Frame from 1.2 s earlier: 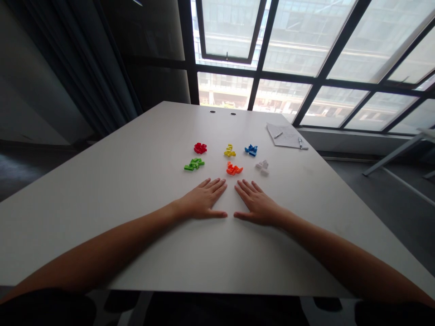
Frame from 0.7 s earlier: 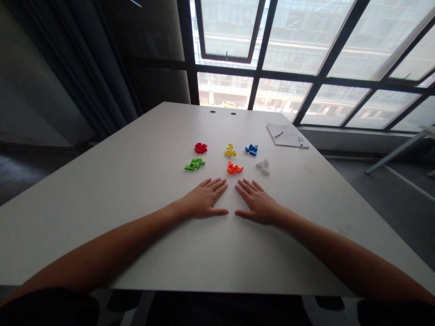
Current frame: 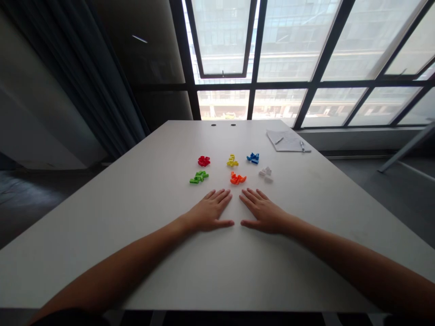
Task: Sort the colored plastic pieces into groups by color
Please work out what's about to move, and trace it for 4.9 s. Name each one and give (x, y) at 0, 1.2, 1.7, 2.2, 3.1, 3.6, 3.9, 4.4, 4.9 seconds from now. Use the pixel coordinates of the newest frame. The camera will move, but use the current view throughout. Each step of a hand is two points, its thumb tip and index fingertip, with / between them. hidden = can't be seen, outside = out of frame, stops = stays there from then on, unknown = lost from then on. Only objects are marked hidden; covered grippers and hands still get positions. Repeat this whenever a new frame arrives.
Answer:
red plastic pieces: (204, 161) (204, 161) (204, 161) (204, 161) (208, 161) (230, 174) stops
yellow plastic pieces: (232, 161) (232, 161) (232, 161) (232, 161) (232, 161) (232, 161) (232, 161) (232, 161) (247, 181)
blue plastic pieces: (253, 158) (253, 158) (253, 158) (253, 158) (252, 159) (238, 164) (238, 164) (238, 164) (241, 170)
green plastic pieces: (199, 177) (199, 177) (199, 177) (199, 177) (199, 177) (211, 177) (211, 178) (211, 176) (214, 180)
left hand: (235, 225)/(234, 196) (235, 224)/(235, 197) (235, 224)/(236, 197) (227, 202)/(228, 203) (210, 151)/(210, 152) (229, 152)/(229, 154) (238, 154)/(235, 162) (214, 176)/(209, 165) (239, 176)/(238, 165)
right hand: (240, 226)/(239, 196) (240, 224)/(239, 196) (240, 225)/(239, 196) (254, 194)/(249, 195) (253, 148)/(254, 149) (251, 152)/(247, 156) (251, 159)/(244, 162) (249, 191)/(252, 168) (238, 193)/(235, 166)

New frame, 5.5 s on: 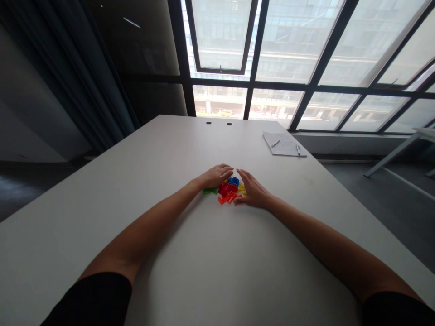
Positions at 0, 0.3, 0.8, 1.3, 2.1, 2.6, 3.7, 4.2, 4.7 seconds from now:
red plastic pieces: (226, 188) (222, 193) (219, 203) (218, 203) (218, 204) (219, 201) hidden hidden hidden
yellow plastic pieces: (242, 189) (242, 193) (240, 205) (224, 194) (224, 197) hidden (207, 189) (206, 189) (174, 182)
blue plastic pieces: (233, 181) (234, 188) (233, 199) (237, 203) (237, 199) (238, 199) (204, 183) (207, 181) hidden
green plastic pieces: (211, 191) hidden hidden hidden hidden hidden (203, 193) (201, 192) (187, 203)
orange plastic pieces: (229, 197) (227, 201) (227, 211) (227, 212) (224, 208) (225, 205) hidden (244, 194) (181, 181)
left hand: (234, 172)/(235, 170) (228, 182)/(231, 178) (226, 221)/(232, 183) (227, 222)/(229, 181) (227, 215)/(231, 189) (228, 207)/(229, 193) (241, 220)/(245, 198) (247, 195)/(244, 188) (212, 181)/(211, 178)
right hand: (232, 203)/(235, 169) (233, 206)/(233, 174) (229, 216)/(227, 182) (231, 217)/(227, 182) (232, 209)/(228, 192) (235, 200)/(231, 186) (248, 170)/(242, 172) (259, 173)/(256, 177) (256, 179)/(253, 182)

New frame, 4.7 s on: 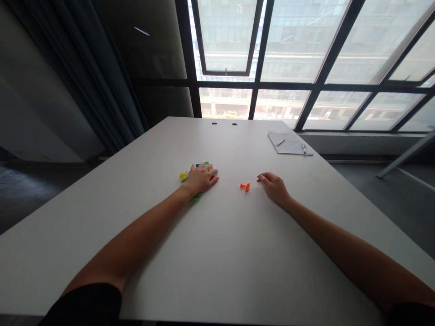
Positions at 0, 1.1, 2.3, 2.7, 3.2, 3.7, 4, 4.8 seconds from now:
yellow plastic pieces: (184, 177) (174, 174) stops
green plastic pieces: (195, 197) (170, 190) stops
left hand: (218, 178)/(217, 175) (221, 167)/(219, 164) (201, 187)/(210, 184) (235, 231)/(244, 226) (234, 241)/(241, 213) (228, 201)/(233, 198) (225, 197)/(228, 192) (230, 217)/(231, 191)
right hand: (261, 176)/(258, 179) (253, 188)/(247, 183) (251, 190)/(246, 184) (250, 189)/(247, 178) (251, 192)/(246, 188) (250, 192)/(245, 190) (252, 199)/(243, 193) (242, 209)/(244, 186)

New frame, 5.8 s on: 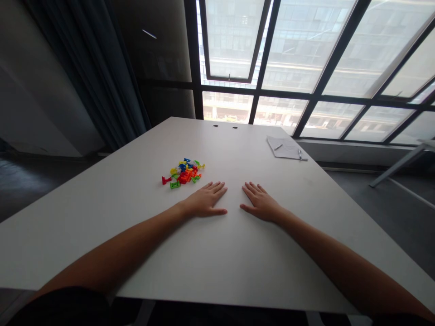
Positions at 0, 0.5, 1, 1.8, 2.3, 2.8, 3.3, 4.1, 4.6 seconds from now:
red plastic pieces: (184, 177) (184, 177) (184, 177) (190, 174) (193, 172) (225, 198) (232, 214) stops
yellow plastic pieces: (180, 168) (180, 168) (180, 168) (180, 168) (209, 182) (237, 195) (231, 198) stops
green plastic pieces: (175, 185) (175, 185) (175, 185) (176, 185) (176, 186) (192, 198) (216, 217) stops
orange plastic pieces: (190, 174) (190, 174) (190, 174) (188, 178) (187, 181) (201, 193) (236, 223) stops
left hand: (227, 213)/(228, 188) (227, 211)/(227, 186) (227, 210)/(227, 187) (211, 183)/(213, 167) (204, 173)/(204, 165) (235, 205)/(240, 195) (217, 178)/(220, 173) (222, 196)/(230, 185) (216, 200)/(221, 198)
right hand: (239, 206)/(242, 187) (240, 203)/(244, 182) (240, 205)/(243, 187) (250, 195)/(245, 195) (250, 195)/(245, 196) (252, 189)/(248, 188) (254, 187)/(248, 188) (252, 195)/(247, 182) (241, 212)/(238, 191)

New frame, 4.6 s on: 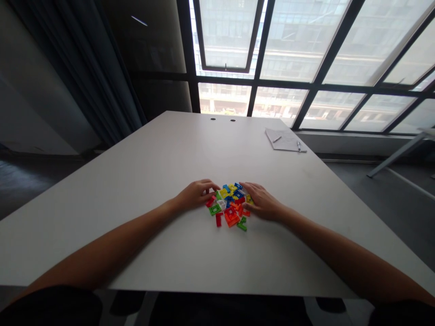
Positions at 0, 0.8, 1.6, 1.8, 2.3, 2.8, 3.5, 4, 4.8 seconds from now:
red plastic pieces: (229, 208) (229, 208) (229, 208) (229, 208) (229, 208) (207, 198) (214, 205) (200, 167) (204, 163)
blue plastic pieces: (235, 193) (235, 193) (237, 178) (231, 193) stops
left hand: (215, 194)/(220, 192) (219, 186)/(225, 183) (222, 183)/(223, 181) (224, 189)/(228, 186) (217, 196)/(219, 195) (207, 202)/(214, 202) (212, 206)/(219, 209) (201, 168)/(205, 163) (200, 166)/(198, 152)
right hand: (240, 205)/(237, 184) (244, 189)/(241, 182) (237, 183)/(235, 178) (241, 182)/(236, 177) (245, 201)/(240, 201) (247, 202)/(244, 204) (234, 198)/(232, 199) (235, 179)/(233, 179) (210, 163)/(211, 159)

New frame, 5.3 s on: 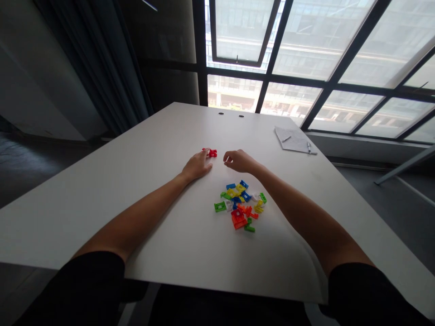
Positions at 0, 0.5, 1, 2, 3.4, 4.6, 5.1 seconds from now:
left hand: (211, 164)/(211, 150) (210, 162)/(209, 148) (229, 189)/(230, 187) (213, 160)/(211, 156) (229, 186)/(233, 182) (229, 186)/(232, 183) (229, 181)/(228, 184)
right hand: (227, 163)/(225, 163) (244, 209)/(240, 212) (242, 210)/(242, 211) (256, 176)/(253, 176) (258, 190)/(254, 189) (252, 185)/(245, 184) (254, 193)/(243, 187)

